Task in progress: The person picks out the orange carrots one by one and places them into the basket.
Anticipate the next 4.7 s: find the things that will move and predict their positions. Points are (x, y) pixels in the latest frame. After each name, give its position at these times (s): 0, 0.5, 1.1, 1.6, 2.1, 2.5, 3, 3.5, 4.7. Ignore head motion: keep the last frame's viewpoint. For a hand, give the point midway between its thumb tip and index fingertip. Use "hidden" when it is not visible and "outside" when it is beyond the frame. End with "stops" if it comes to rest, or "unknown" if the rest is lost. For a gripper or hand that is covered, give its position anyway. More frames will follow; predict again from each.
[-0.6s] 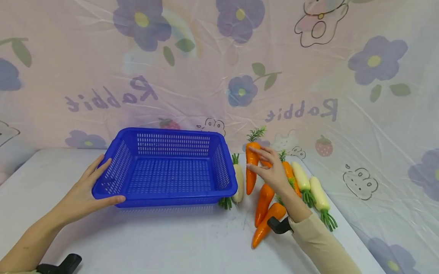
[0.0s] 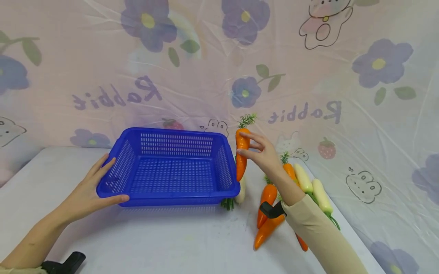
orange carrot with green top: (241, 153) (229, 146) (209, 141) (190, 140) (173, 141) (165, 144) (157, 159) (151, 168) (135, 173)
right hand: (242, 142) (228, 135) (208, 129) (187, 129) (169, 131) (158, 134) (150, 151) (144, 160) (135, 164)

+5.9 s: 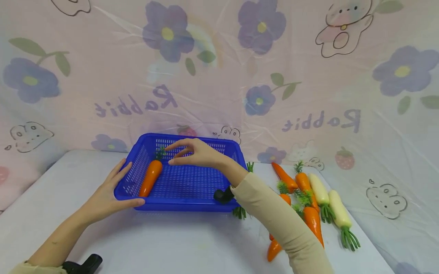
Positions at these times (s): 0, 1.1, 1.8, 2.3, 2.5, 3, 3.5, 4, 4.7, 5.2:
short orange carrot with green top: (281, 211) (281, 211) (281, 211) (281, 211) (281, 211) (281, 211) (280, 218) (278, 207) (268, 180) (251, 174)
right hand: (169, 157) (223, 168) (261, 178) (273, 186) (276, 188) (282, 199) (276, 205) (274, 190) (267, 163) (249, 155)

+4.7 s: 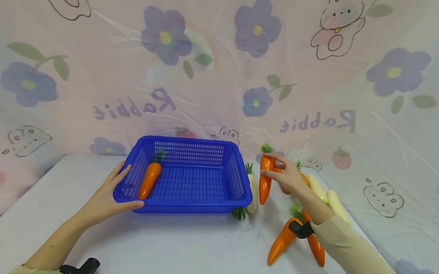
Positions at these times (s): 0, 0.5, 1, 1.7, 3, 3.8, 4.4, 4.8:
short orange carrot with green top: (265, 178) (249, 171) (223, 160) (197, 154) (173, 173) (170, 180) (162, 183) (163, 183)
right hand: (265, 163) (247, 156) (220, 147) (194, 141) (166, 164) (165, 174) (164, 177) (167, 171)

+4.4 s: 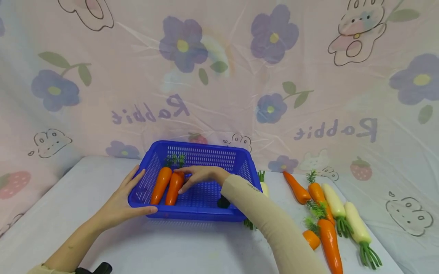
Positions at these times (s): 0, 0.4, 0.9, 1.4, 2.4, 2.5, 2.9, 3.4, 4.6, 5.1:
right hand: (177, 182) (179, 176) (189, 165) (205, 157) (247, 169) (251, 171) (265, 177) (278, 190) (304, 220) (315, 237)

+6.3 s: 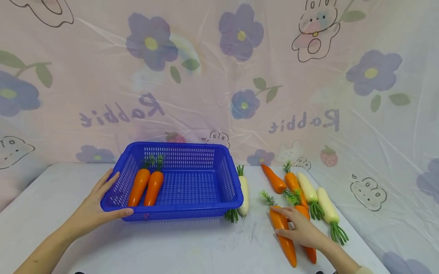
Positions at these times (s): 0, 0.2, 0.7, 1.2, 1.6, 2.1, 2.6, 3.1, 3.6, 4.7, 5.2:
long orange carrot with green top: (284, 235) (283, 234) (277, 226) (273, 217) (271, 208) (268, 196) (261, 187) (252, 179) (241, 172) (212, 155) (199, 154)
right hand: (275, 222) (274, 222) (271, 213) (270, 202) (271, 194) (268, 183) (261, 174) (252, 165) (239, 157) (209, 142) (195, 141)

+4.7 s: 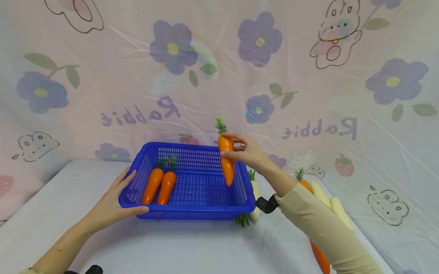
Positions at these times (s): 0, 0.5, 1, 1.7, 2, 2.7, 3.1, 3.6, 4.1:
long orange carrot with green top: (227, 158) (214, 156) (204, 157) (194, 171) (193, 174) (187, 181) (183, 187) stops
right hand: (224, 145) (210, 144) (200, 147) (189, 161) (186, 165) (183, 174) (181, 178) (182, 180) (185, 172)

